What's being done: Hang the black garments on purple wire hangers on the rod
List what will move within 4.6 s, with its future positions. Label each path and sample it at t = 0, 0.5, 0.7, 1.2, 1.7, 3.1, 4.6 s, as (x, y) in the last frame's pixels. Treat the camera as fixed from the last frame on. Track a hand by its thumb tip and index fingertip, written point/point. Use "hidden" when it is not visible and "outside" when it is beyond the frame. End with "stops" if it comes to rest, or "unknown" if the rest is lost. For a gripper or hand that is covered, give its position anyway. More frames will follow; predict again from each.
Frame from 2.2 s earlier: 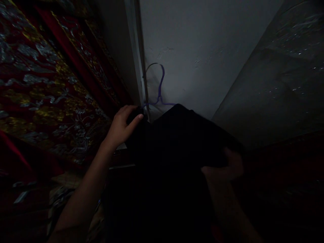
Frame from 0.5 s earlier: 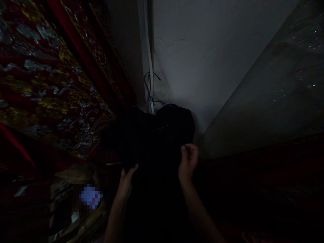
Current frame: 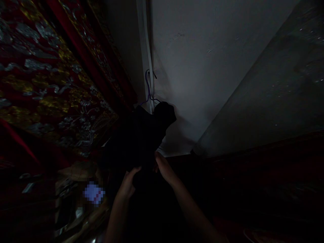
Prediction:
black garment: (147, 167) (148, 168) (148, 168) (157, 168) (157, 166) (154, 163) (156, 187)
left hand: (141, 167)/(140, 165) (142, 168)/(142, 168) (135, 164)/(130, 162) (156, 167)/(154, 165) (154, 160)/(154, 162) (119, 151)/(123, 150) (118, 156)/(119, 159)
right hand: (154, 152)/(151, 161) (151, 157)/(151, 162) (158, 156)/(158, 162) (154, 163)/(152, 169) (156, 124)/(153, 130) (160, 155)/(158, 160) (162, 128)/(166, 134)

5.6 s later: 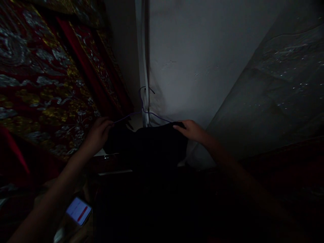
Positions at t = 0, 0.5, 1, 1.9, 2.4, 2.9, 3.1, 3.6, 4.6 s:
black garment: (149, 179) (151, 182) (152, 175) (143, 203) (145, 168) (145, 177) (140, 179) (141, 179) (143, 179)
purple wire hanger: (145, 119) (144, 120) (143, 117) (147, 148) (150, 107) (152, 119) stops
left hand: (112, 127)/(115, 126) (126, 117)/(128, 120) (125, 121)/(128, 121) (166, 140)/(169, 136) unknown

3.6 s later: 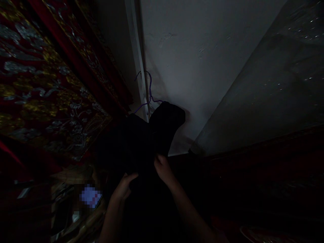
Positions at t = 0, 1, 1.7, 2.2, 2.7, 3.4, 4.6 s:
black garment: (144, 169) (146, 169) (153, 172) (151, 169) (148, 160) (154, 191) (153, 186)
purple wire hanger: (151, 108) (151, 108) (151, 108) (151, 108) (151, 108) (151, 108) (156, 113)
left hand: (140, 174)/(140, 169) (133, 162)/(118, 155) (156, 159)/(153, 161) (148, 123)/(149, 123) (112, 141)/(114, 147) (150, 157)/(151, 147) (108, 148)/(112, 146)
right hand: (152, 157)/(150, 161) (154, 161)/(153, 166) (151, 119)/(149, 126) (152, 125)/(151, 131) (152, 154)/(152, 160) (154, 150)/(147, 149) (170, 128)/(174, 135)

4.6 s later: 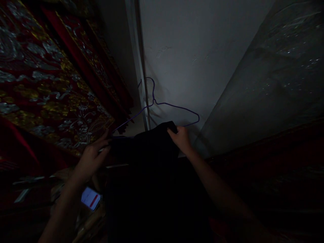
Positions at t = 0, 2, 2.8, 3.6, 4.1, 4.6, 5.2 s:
black garment: (152, 182) (166, 168) (148, 170) (155, 171) (154, 164) (154, 167) (153, 168)
purple wire hanger: (154, 113) (153, 106) (130, 126) (143, 111) (142, 107) stops
left hand: (111, 146)/(114, 145) (136, 117)/(143, 113) (108, 125)/(106, 119) (144, 154)/(145, 146) (149, 163)/(143, 154) (148, 167)/(150, 166) (153, 162)/(151, 157)
right hand: (168, 129)/(172, 135) (191, 147)/(190, 148) (172, 112)/(169, 114) (192, 118)/(187, 117) (164, 154)/(165, 154) (150, 163)/(152, 171) (152, 116)/(150, 124)

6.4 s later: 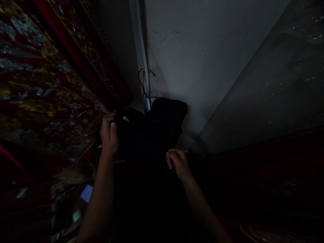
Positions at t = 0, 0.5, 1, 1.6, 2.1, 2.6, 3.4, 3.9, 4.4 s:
black garment: (149, 165) (153, 162) (148, 164) (156, 195) (152, 185) (151, 176) (150, 170) (157, 169) (156, 163)
left hand: (113, 124)/(116, 122) (125, 119)/(125, 117) (114, 151)/(118, 153) (152, 159)/(154, 150) (134, 167)/(137, 164) (112, 134)/(115, 128) (111, 117)/(111, 116) (118, 112)/(120, 109) (117, 113)/(116, 114)
right hand: (166, 153)/(169, 163) (169, 154)/(173, 163) (153, 158)/(155, 167) (155, 170)/(150, 164) (157, 125)/(153, 122) (163, 129)/(163, 130) (183, 120)/(183, 120) unknown

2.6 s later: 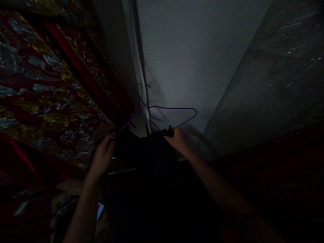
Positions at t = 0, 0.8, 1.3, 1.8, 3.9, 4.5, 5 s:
black garment: (152, 182) (151, 175) (157, 175) (155, 168) (153, 166) (155, 174) (150, 175)
purple wire hanger: (146, 117) (141, 117) (144, 115) (142, 114) (147, 104) (151, 116) (151, 116)
left hand: (114, 141)/(117, 136) (113, 126)/(114, 125) (119, 121)/(121, 119) (118, 122)/(118, 123) unknown
right hand: (162, 135)/(162, 136) (179, 126)/(179, 126) unknown

